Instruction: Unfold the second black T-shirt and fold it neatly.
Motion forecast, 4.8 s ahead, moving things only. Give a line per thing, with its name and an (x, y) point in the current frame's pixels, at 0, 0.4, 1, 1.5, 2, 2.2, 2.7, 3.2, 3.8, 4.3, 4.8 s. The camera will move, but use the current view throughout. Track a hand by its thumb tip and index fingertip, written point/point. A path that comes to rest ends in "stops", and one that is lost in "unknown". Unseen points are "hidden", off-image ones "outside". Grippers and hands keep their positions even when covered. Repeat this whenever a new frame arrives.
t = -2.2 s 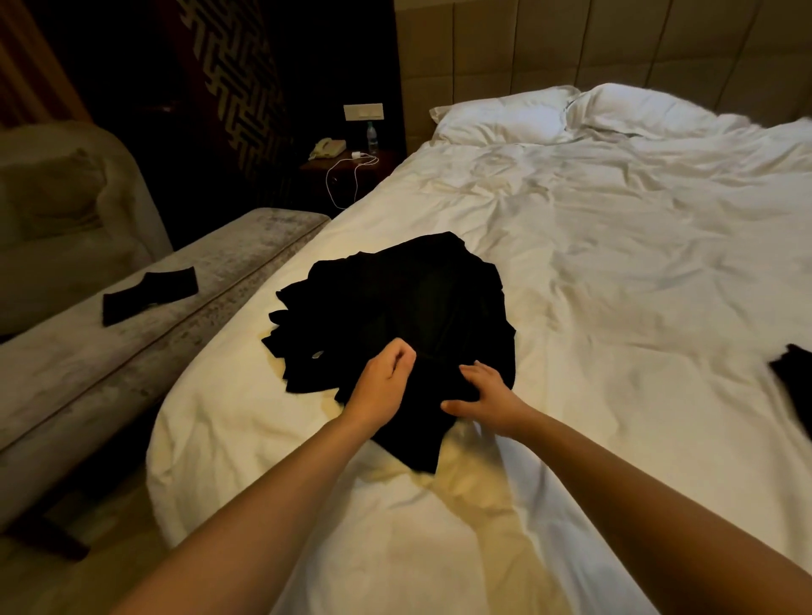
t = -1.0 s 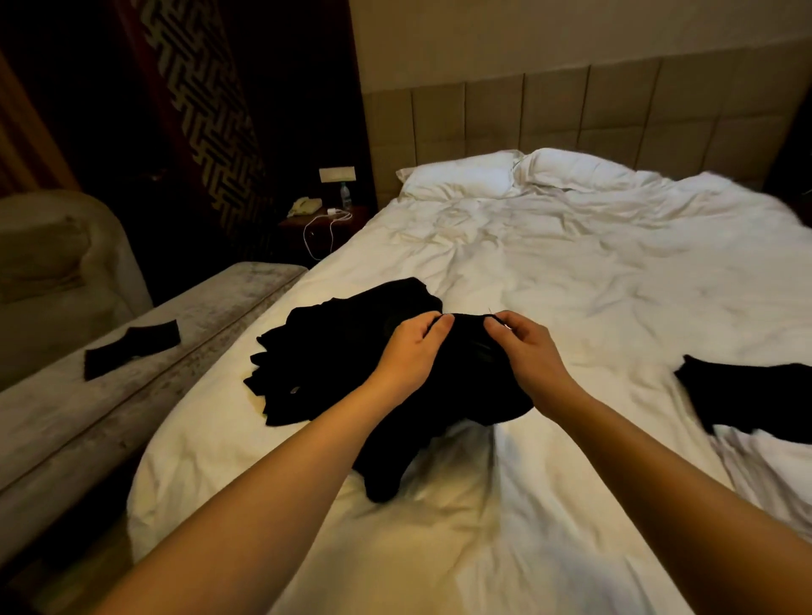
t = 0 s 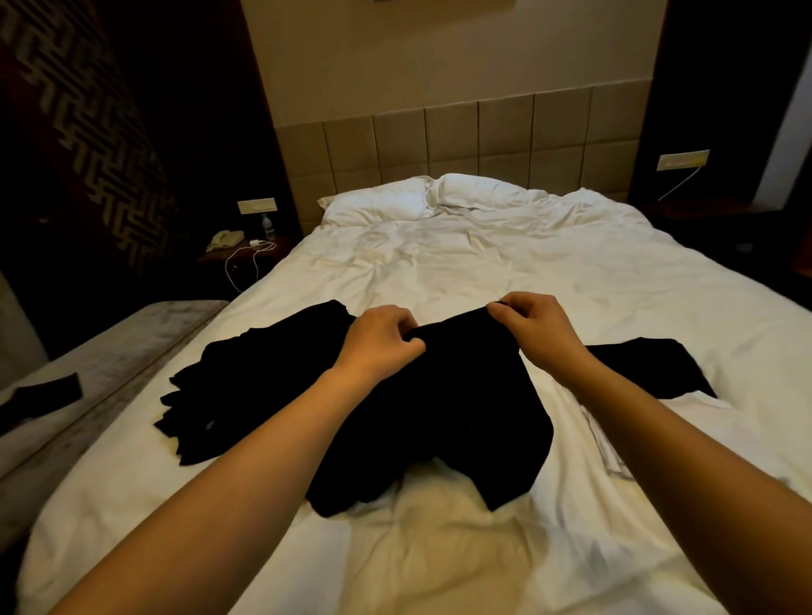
black T-shirt with green lettering: (438, 406) (439, 394) (436, 399) (430, 397) (438, 410) (439, 412) (457, 418) (515, 446) (470, 458) stops
left hand: (418, 338)/(418, 336) (382, 335)/(384, 334) (391, 316)/(390, 321) (375, 305)/(381, 318) (391, 348)/(387, 356) (392, 347)/(392, 356) (408, 364)/(410, 382) (462, 345)/(452, 372) (397, 376)/(391, 391) (407, 356)/(396, 368) (415, 361)/(402, 366)
right hand: (492, 302)/(487, 319) (536, 291)/(531, 310) (522, 317)/(522, 319) (531, 308)/(533, 315) (548, 345)/(541, 348) (543, 358)/(538, 359) (546, 380)/(532, 377) (604, 363)/(605, 370) (525, 382)/(530, 395) (512, 365)/(520, 382) (508, 365)/(523, 364)

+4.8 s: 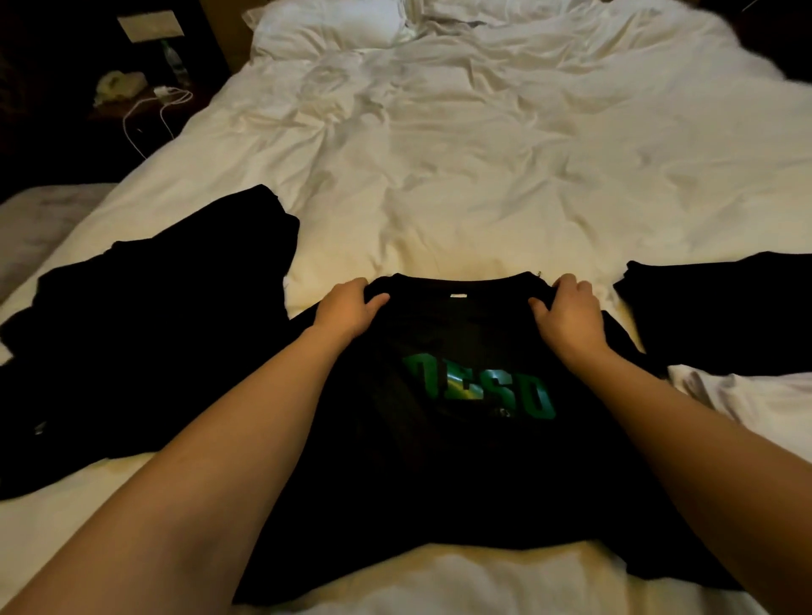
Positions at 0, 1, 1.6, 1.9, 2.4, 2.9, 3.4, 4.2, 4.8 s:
black T-shirt with green lettering: (463, 437) (445, 436) (426, 449) (441, 431) (433, 452) (430, 463) (419, 442) (451, 391) (449, 408)
left hand: (385, 294)/(365, 301) (348, 482)/(343, 483) (214, 390)/(224, 388) (194, 392)/(188, 384) (269, 523)/(245, 476) (270, 535)/(270, 565) (303, 575)/(297, 558) (325, 436)/(316, 452) (325, 436)/(333, 444)
right hand: (535, 300)/(559, 298) (391, 462)/(419, 438) (307, 367)/(273, 398) (327, 459)/(314, 455) (383, 564)/(388, 514) (380, 464)/(387, 451) (453, 524)/(469, 502) (510, 376)/(523, 358) (437, 458)/(435, 457)

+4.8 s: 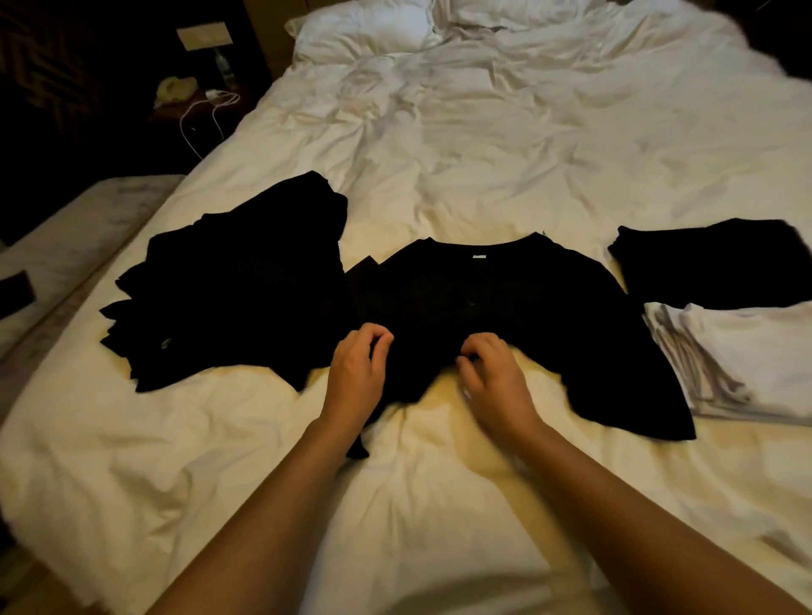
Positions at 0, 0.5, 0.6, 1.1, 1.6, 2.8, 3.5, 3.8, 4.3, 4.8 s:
black T-shirt with green lettering: (472, 320) (478, 372) (471, 386) (462, 399) (446, 443) (445, 498) (452, 447) (445, 452) (435, 469) (419, 499)
left hand: (383, 337)/(388, 344) (446, 389)/(449, 399) (451, 429)/(451, 432) (360, 507)/(361, 457) (308, 570)/(304, 536) (316, 595)/(306, 583) (326, 449)/(332, 460) (292, 442)/(297, 466) (302, 566)/(268, 588) (277, 609)/outside
right hand: (463, 357)/(461, 357) (521, 385)/(525, 396) (510, 431)/(516, 423) (434, 549)/(438, 491) (462, 558)/(462, 558) outside (357, 372)/(373, 370) (343, 341)/(350, 350) (321, 404)/(332, 388) outside/(284, 609)

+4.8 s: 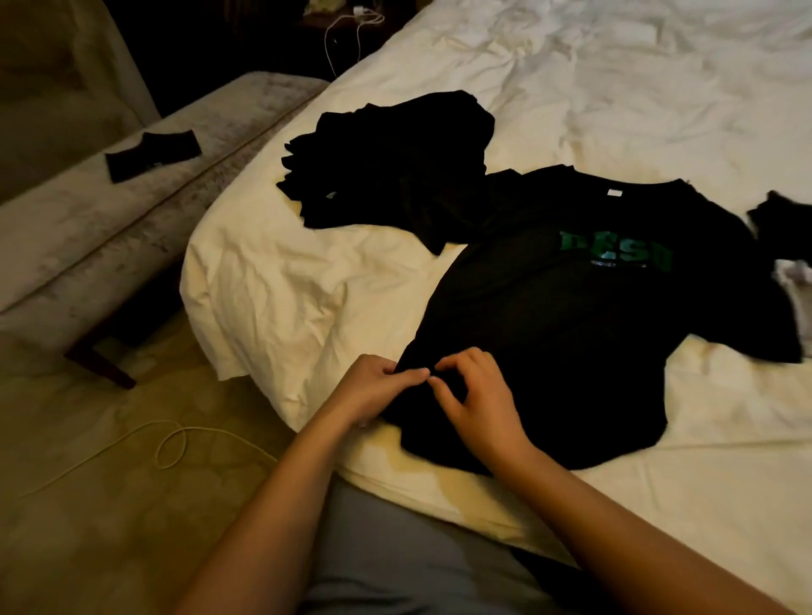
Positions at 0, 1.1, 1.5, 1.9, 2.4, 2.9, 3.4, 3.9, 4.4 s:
black T-shirt with green lettering: (565, 317) (570, 319) (574, 320) (566, 310) (578, 308) (574, 320) (610, 346) (596, 356) (605, 360)
left hand: (426, 372)/(405, 391) (560, 481)/(556, 438) (566, 437)/(563, 430) (569, 389)/(560, 358) (590, 358)/(582, 361) (581, 361)/(576, 370) (661, 484)/(650, 484) (754, 569)/(743, 521) (785, 571)/(794, 560)
right hand: (431, 377)/(436, 370) (602, 407)/(608, 404) (656, 398)/(645, 395) (614, 377)/(600, 347) (669, 363)/(666, 361) (648, 427)/(657, 412) (762, 486)/(750, 488) (740, 445)/(776, 481) (763, 460)/(797, 482)

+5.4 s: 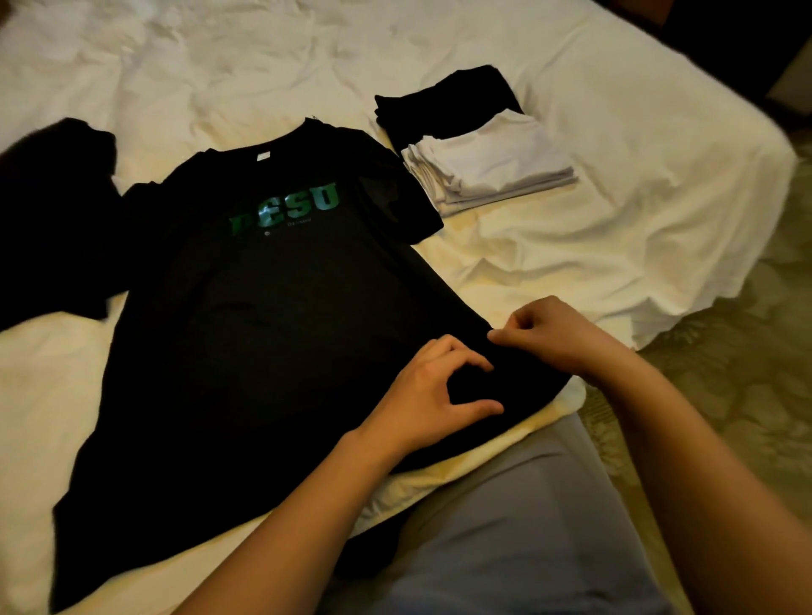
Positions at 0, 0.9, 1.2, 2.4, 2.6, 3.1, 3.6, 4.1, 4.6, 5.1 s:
black T-shirt with green lettering: (292, 336) (299, 330) (309, 325) (313, 301) (321, 305) (329, 291) (313, 282) (308, 305) (315, 311) (316, 297)
left hand: (500, 405)/(492, 367) (432, 283)/(436, 270) (412, 220)/(416, 208) (436, 110)/(429, 119) (449, 74)/(436, 101) (471, 47)/(463, 58) (412, 40)/(413, 43) (282, 170)/(280, 168) (344, 151)/(340, 160) (363, 130)/(356, 148)
right hand: (486, 331)/(514, 352) (438, 261)/(448, 242) (448, 209)/(443, 226) (413, 156)/(428, 125) (446, 139)/(449, 156) (479, 105)/(474, 126) (421, 99)/(424, 119) (302, 159)/(322, 177) (366, 150)/(362, 153) (377, 135)/(381, 129)

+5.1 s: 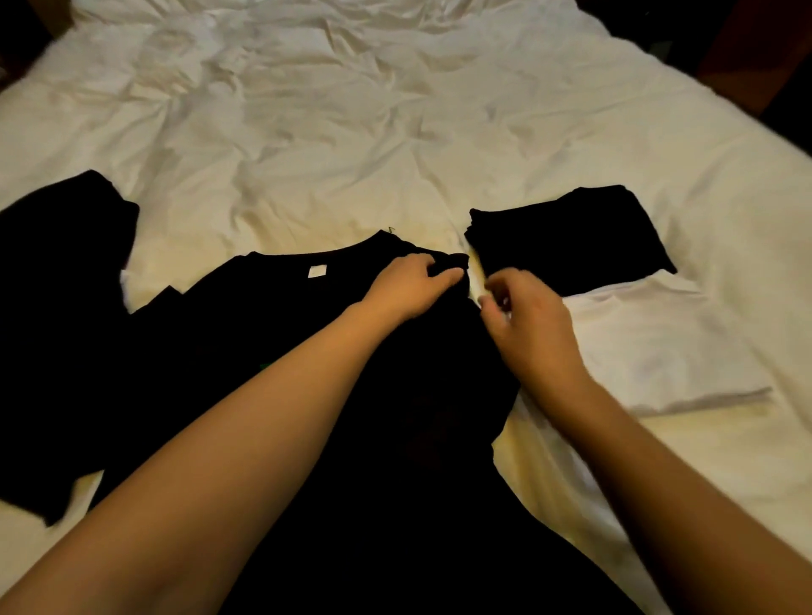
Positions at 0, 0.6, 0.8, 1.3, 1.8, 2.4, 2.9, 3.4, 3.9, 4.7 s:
black T-shirt with green lettering: (355, 463) (354, 469) (354, 468) (351, 469) (343, 468) (339, 482) (339, 482) (332, 458) (319, 449) (302, 451)
left hand: (457, 267)/(439, 281) (467, 238)/(460, 249) (471, 241)/(460, 256) (472, 253)/(454, 254) (408, 338)/(394, 302) (268, 407)/(248, 374) (78, 467)/(79, 450) (21, 460)/(2, 469) outside outside
right hand: (485, 297)/(489, 284) (518, 371)/(517, 389) (522, 378)/(523, 395) (512, 375)/(522, 378) (444, 399)/(443, 348) (340, 421)/(367, 359) (200, 407)/(225, 366) (108, 337)/(141, 306) (84, 321)/(104, 324) outside

